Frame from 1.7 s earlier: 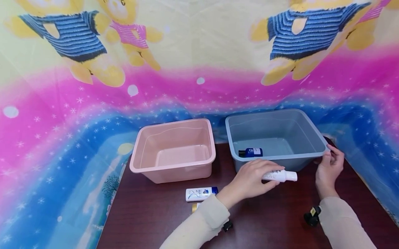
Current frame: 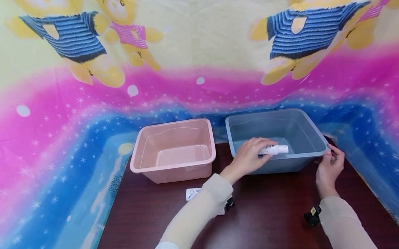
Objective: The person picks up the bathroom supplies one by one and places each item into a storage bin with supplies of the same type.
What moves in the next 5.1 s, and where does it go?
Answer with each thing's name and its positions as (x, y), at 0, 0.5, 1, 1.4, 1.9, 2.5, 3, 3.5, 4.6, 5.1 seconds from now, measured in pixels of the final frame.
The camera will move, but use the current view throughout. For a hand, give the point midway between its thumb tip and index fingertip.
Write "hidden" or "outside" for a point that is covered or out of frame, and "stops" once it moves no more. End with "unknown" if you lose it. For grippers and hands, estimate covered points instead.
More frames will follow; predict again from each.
small white bottle with white cap: (272, 149) (271, 145) (268, 139) (266, 140) (266, 141) hidden hidden hidden hidden hidden
left hand: (278, 150) (276, 146) (274, 140) (271, 141) (271, 141) (271, 141) (268, 141) (264, 146) (242, 162) (230, 167)
right hand: (331, 146) (331, 146) (330, 147) (330, 147) (331, 148) (330, 147) (332, 148) (334, 148) (336, 160) (327, 163)

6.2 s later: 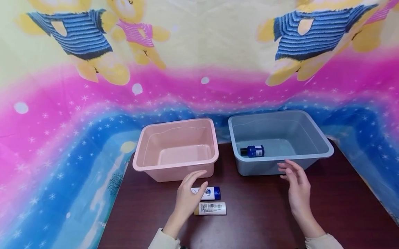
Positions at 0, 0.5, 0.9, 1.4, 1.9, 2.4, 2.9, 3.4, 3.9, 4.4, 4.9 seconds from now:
left hand: (209, 177) (204, 181) (198, 182) (190, 182) (183, 186) (183, 187) (184, 188) (185, 190) (189, 192) (195, 195) (199, 196)
right hand: (290, 164) (276, 161) (264, 160) (246, 162) (232, 160) (226, 157) (220, 152) (219, 149) stops

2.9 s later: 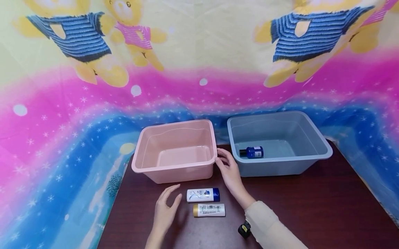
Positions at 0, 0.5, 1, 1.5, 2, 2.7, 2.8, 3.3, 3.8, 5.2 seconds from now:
left hand: (183, 190) (184, 191) (187, 193) (194, 197) (197, 198) (203, 204) (204, 205) (208, 210) (210, 211) (215, 212)

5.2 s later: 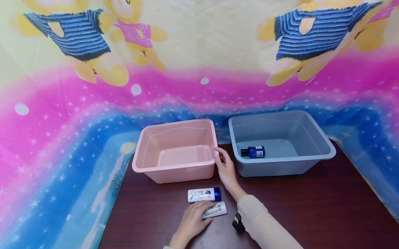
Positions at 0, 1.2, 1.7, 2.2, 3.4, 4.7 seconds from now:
white bottle with gold cap: (211, 210) (211, 211) (208, 207) (200, 202) (185, 194) (176, 183)
left hand: (216, 212) (215, 211) (212, 209) (203, 204) (188, 194) (179, 183)

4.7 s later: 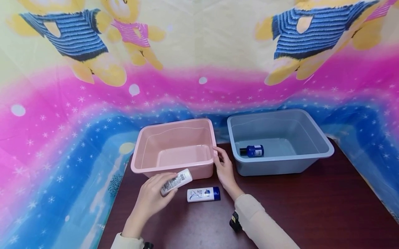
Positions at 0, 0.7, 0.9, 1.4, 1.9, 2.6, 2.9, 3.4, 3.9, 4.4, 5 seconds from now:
white bottle with gold cap: (175, 183) (172, 174) (171, 173) (167, 165) (166, 159) (168, 155) (168, 153) (169, 153) (170, 152) (173, 154) (174, 161)
left hand: (178, 183) (174, 175) (174, 173) (170, 166) (169, 160) (173, 156) (172, 154) (173, 153) (174, 154) (176, 155) (174, 150)

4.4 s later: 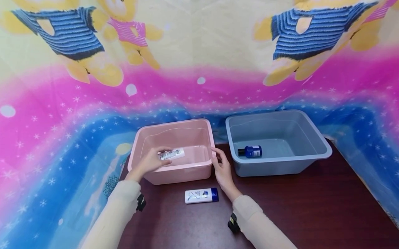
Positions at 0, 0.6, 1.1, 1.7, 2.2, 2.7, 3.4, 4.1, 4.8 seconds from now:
left hand: (174, 156) (172, 151) (168, 148) (166, 156) (162, 164) (158, 171) (167, 179) (176, 187) (188, 192)

